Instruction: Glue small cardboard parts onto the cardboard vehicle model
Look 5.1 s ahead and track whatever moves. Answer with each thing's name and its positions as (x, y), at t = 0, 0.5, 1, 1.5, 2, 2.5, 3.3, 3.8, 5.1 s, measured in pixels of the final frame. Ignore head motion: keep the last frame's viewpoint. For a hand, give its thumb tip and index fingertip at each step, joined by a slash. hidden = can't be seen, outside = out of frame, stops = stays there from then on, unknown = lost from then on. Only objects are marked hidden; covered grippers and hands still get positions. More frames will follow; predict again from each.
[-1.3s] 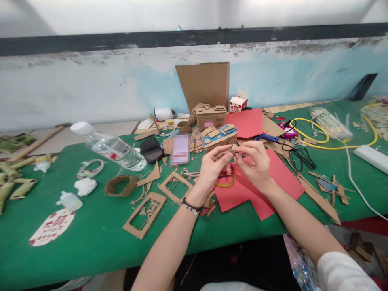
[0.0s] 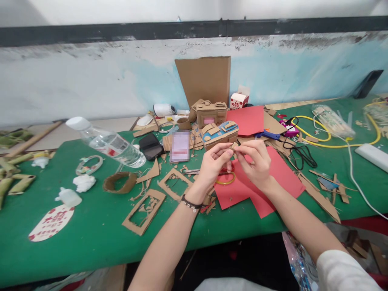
small folded cardboard piece: (235, 147) (233, 144) (229, 143) (229, 144) (236, 150) (253, 136) (258, 133) (241, 146) (262, 132)
left hand: (235, 151)/(232, 146) (232, 147)/(231, 144) (226, 145)/(230, 144) (224, 145)/(233, 144) (236, 156)/(235, 149) (234, 149)/(227, 154) (211, 140)/(213, 137) (238, 153)/(237, 151) (157, 135)/(164, 143)
right hand: (238, 152)/(235, 150) (241, 150)/(238, 145) (234, 152)/(238, 145) (248, 145)/(244, 145) (237, 153)/(238, 149) (252, 139)/(254, 136) (261, 132)/(258, 140) (243, 147)/(241, 146) (266, 130)/(261, 139)

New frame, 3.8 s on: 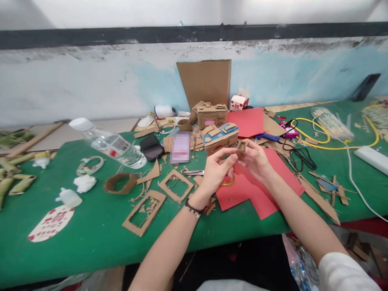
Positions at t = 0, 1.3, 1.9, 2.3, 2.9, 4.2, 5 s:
small folded cardboard piece: (241, 147) (262, 134) (255, 166) (255, 166) (255, 166) (243, 143) (234, 144)
left hand: (239, 154)/(238, 152) (159, 136)/(165, 144) (190, 136)/(192, 140) (192, 137)/(191, 140) (207, 138)/(209, 139) (221, 145)/(222, 140) (222, 145)/(223, 142)
right hand: (243, 148)/(241, 148) (266, 132)/(261, 141) (248, 138)/(249, 141) (214, 172)/(215, 168) (213, 174)/(212, 171) (247, 139)/(240, 138) (235, 149)/(234, 141)

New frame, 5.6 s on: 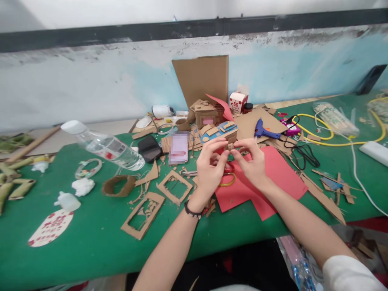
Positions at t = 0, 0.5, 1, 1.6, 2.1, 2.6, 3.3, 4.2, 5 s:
left hand: (228, 151)/(227, 144) (225, 147)/(223, 143) (221, 146)/(219, 141) (223, 148)/(221, 142) (226, 150)/(225, 144) (231, 152)/(228, 146) (233, 153)/(230, 145) (233, 156)/(235, 147) (232, 150)/(233, 147)
right hand: (232, 151)/(233, 146) (233, 153)/(226, 144) (251, 137)/(246, 140) (242, 143)/(243, 142) (237, 147)/(240, 146) (235, 151)/(233, 147) (235, 151)/(234, 146) (236, 150)/(237, 148) (234, 150)/(236, 148)

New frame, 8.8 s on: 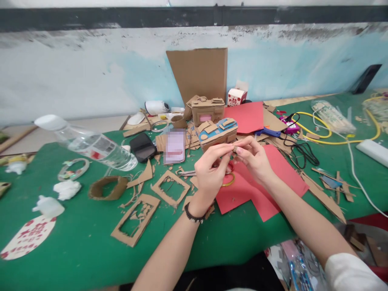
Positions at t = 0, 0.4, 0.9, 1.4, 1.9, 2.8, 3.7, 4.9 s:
left hand: (230, 153)/(234, 149) (230, 153)/(234, 150) (231, 154)/(234, 152) (231, 153)/(238, 148) (242, 159)/(236, 142) (238, 156)/(232, 143) (236, 154)/(232, 141) (233, 153)/(230, 144)

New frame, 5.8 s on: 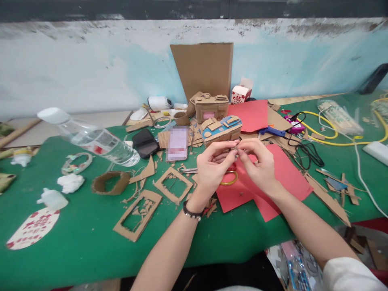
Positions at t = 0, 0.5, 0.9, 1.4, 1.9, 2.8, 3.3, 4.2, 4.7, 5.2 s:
small folded cardboard piece: (237, 149) (234, 146) (232, 147) (231, 147) (231, 147) (231, 149) (231, 149) (231, 148) (227, 147) (228, 143)
left hand: (239, 152)/(235, 145) (237, 148)/(229, 143) (237, 148)/(230, 143) (236, 150)/(232, 143) (235, 150)/(232, 143) (235, 150)/(233, 143) (236, 150)/(233, 144) (234, 151)/(233, 143) (227, 152)/(231, 141) (233, 145)/(228, 140)
right hand: (239, 151)/(236, 151) (242, 155)/(234, 146) (240, 157)/(231, 146) (239, 157)/(230, 148) (238, 158)/(230, 150) (238, 158)/(229, 151) (237, 158)/(229, 152) (236, 160)/(225, 151) (233, 159)/(224, 149) (254, 139)/(255, 136)

